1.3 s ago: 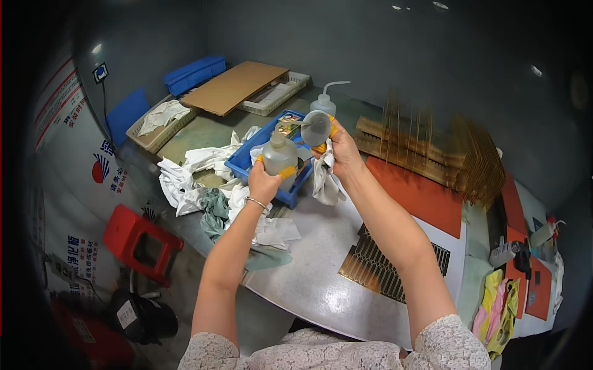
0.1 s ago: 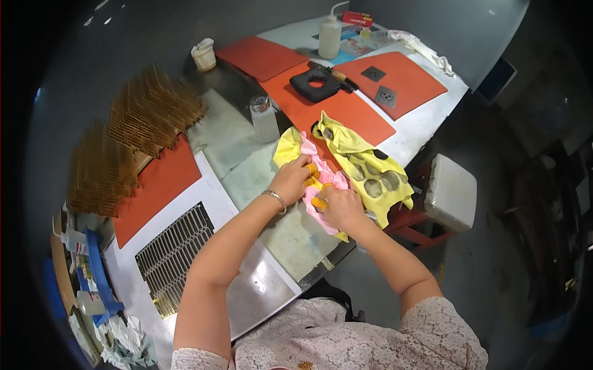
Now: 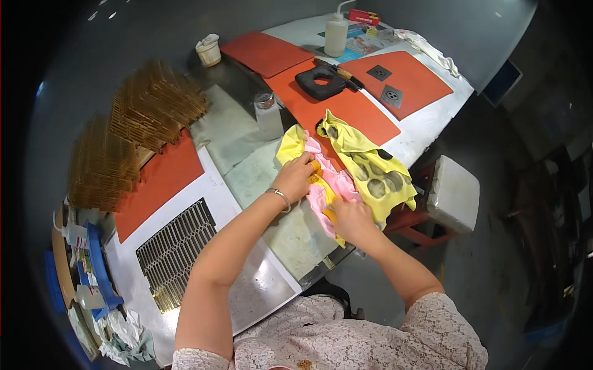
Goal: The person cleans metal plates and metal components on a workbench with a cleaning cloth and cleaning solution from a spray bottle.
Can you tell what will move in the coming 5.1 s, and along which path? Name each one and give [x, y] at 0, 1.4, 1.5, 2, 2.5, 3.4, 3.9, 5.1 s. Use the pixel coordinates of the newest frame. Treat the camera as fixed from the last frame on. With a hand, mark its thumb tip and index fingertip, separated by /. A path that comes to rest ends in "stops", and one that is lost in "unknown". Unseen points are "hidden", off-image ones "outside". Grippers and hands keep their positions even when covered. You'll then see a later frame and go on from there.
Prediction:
white cleaning cloth pad: [315, 200] [162, 241] [163, 242] [175, 247] [190, 278] [179, 238] [212, 276] [224, 260]
left hand: [315, 176]/[316, 169] [178, 310]/[149, 275] [178, 310]/[151, 276] [176, 307]/[155, 284] [177, 310]/[151, 270] [174, 309]/[155, 286] [175, 312]/[151, 268] [177, 314]/[149, 267]
right hand: [332, 215]/[338, 210] [148, 240]/[149, 231] [149, 240]/[151, 231] [160, 264]/[162, 256] [180, 302]/[183, 294] [160, 234]/[165, 227] [188, 291]/[194, 284] [201, 282]/[209, 274]

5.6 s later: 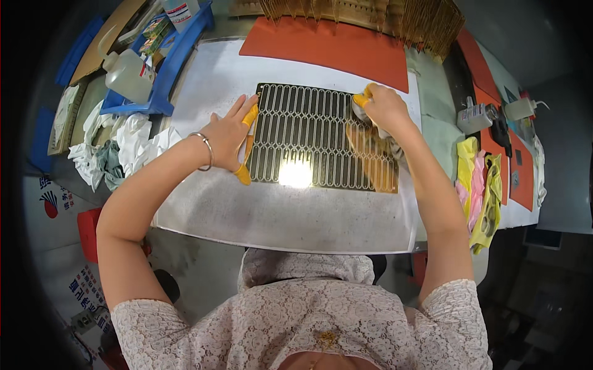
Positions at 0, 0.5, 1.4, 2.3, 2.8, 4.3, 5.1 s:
white cleaning cloth pad: [378, 125] [394, 141] [397, 125] [399, 175] [384, 135] [338, 218] [392, 208]
gold slotted metal sheet: [324, 135] [324, 135] [324, 135] [324, 135] [324, 135] [327, 132] outside
left hand: [239, 170]/[238, 134] [235, 169]/[253, 107] [236, 171]/[256, 103] [233, 171]/[245, 114] [235, 165]/[226, 135] [314, 74]/[305, 74] outside
right hand: [363, 100]/[369, 99] [343, 125]/[353, 124] [354, 99]/[359, 94] [385, 147]/[395, 146] [376, 115]/[379, 115] [294, 209]/[296, 199] [376, 177]/[373, 176]

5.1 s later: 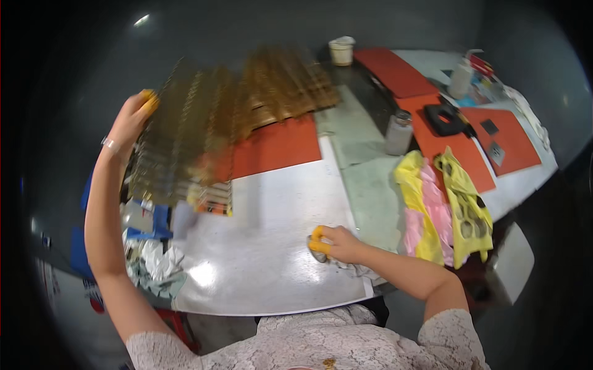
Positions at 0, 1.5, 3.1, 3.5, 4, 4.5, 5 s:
white cleaning cloth pad: [343, 265] [332, 267] [312, 272] [341, 279] [335, 280] [330, 281] [340, 267]
gold slotted metal sheet: [188, 137] [213, 101] hidden hidden hidden hidden hidden
small gray metal plate with round emblem: [496, 154] [496, 154] [496, 154] [496, 154] [494, 151] [479, 157] [308, 210]
left hand: [153, 102]/[157, 103] [191, 61]/[193, 53] [382, 157]/[370, 136] [478, 141]/[472, 140] [481, 151]/[475, 149] [449, 156]/[448, 160] [289, 229]/[291, 231]
right hand: [310, 246]/[315, 245] [301, 248]/[307, 247] [298, 259]/[294, 248] [295, 257]/[285, 240] [333, 243]/[324, 227] [295, 256]/[289, 249] [312, 257]/[312, 246]

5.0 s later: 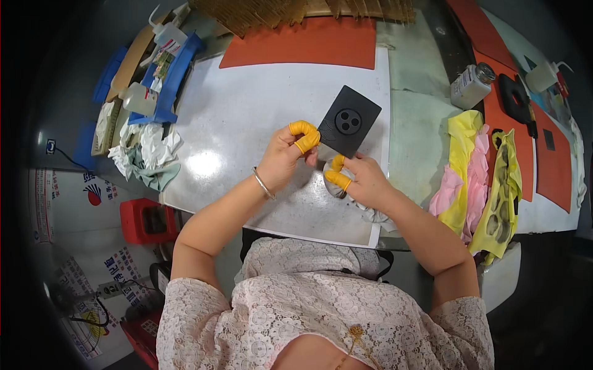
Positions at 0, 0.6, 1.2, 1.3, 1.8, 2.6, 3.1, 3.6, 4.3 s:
white cleaning cloth pad: [358, 201] [366, 204] [364, 202] [365, 201] [391, 223] [397, 228] [398, 226] [394, 212] [411, 216]
small gray metal plate with round emblem: [348, 121] [346, 124] [344, 124] [348, 122] [527, 145] [526, 159] stops
small gray metal plate with round emblem: [549, 140] [549, 140] [549, 140] [549, 140] [549, 140] [549, 140] [549, 146] [525, 154] [422, 130]
left hand: [316, 136]/[317, 140] [317, 142]/[319, 146] [316, 141]/[319, 143] [317, 138]/[321, 141] [503, 123]/[499, 129] [542, 148]/[538, 128] [547, 133]/[543, 137] [501, 140]/[503, 134] [390, 142]/[392, 133]
right hand: [330, 178]/[335, 165] [336, 177]/[341, 166] [334, 175]/[339, 166] [336, 174]/[340, 166] [348, 193]/[355, 184] [367, 173]/[363, 147] [377, 171]/[370, 141] [372, 172]/[369, 161] [384, 176]/[383, 162]

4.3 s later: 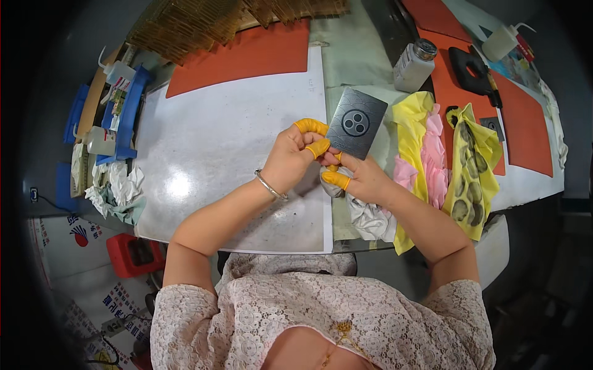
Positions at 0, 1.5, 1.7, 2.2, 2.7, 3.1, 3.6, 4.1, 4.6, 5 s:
white cleaning cloth pad: [364, 213] [351, 219] [355, 219] [366, 207] [379, 173] [375, 171] [361, 178] [378, 158] [381, 167] [377, 166]
gold slotted metal sheet: hidden hidden hidden hidden hidden outside outside [146, 163] [135, 165] [136, 158]
small gray metal plate with round emblem: [356, 123] [516, 131] [512, 122] [512, 122] [512, 122] [512, 122] [512, 122] [512, 122] hidden hidden
left hand: [325, 142]/[327, 132] [505, 119]/[507, 121] [503, 108]/[502, 105] [287, 224]/[299, 204] [186, 252]/[197, 239] outside outside [123, 141]/[124, 140] [119, 157]/[119, 158] [120, 157]/[117, 161]
right hand: [328, 177]/[325, 162] [309, 176]/[307, 158] [310, 171]/[306, 150] [328, 166]/[330, 160] [362, 110]/[372, 110] [378, 119]/[379, 120] [366, 123]/[367, 127] [379, 103]/[378, 103] [388, 108]/[385, 106] [383, 110]/[381, 109]

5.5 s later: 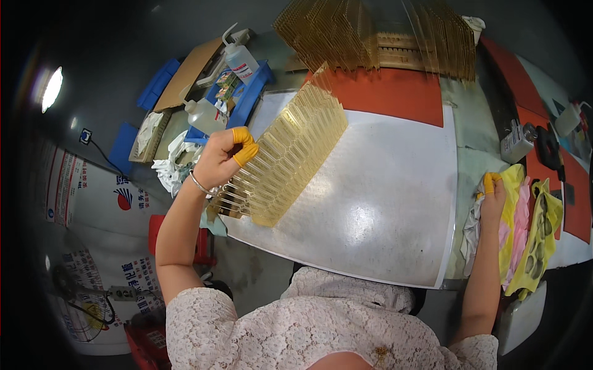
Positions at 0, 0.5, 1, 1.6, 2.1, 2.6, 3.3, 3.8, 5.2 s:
white cleaning cloth pad: [473, 224] [474, 220] [476, 224] [482, 217] [481, 217] [483, 221] [485, 220] [485, 222] [476, 220]
gold slotted metal sheet: [283, 150] [280, 149] [276, 153] [275, 163] [271, 163] [273, 164] [271, 164] [272, 163] [310, 116]
left hand: [254, 148]/[245, 149] [246, 143]/[241, 143] [249, 141]/[244, 141] [259, 135]/[252, 137] [257, 133]/[251, 134] [253, 131]/[252, 130] [253, 130]/[254, 127] [253, 131]/[256, 122] [266, 108]/[265, 105]
right hand: [486, 175]/[484, 174] [487, 175]/[485, 173] [488, 174]/[486, 171] [495, 169]/[492, 165] [496, 166]/[493, 164] [498, 170]/[495, 166] [498, 173]/[496, 166] [498, 170]/[495, 167] [490, 179]/[488, 177]

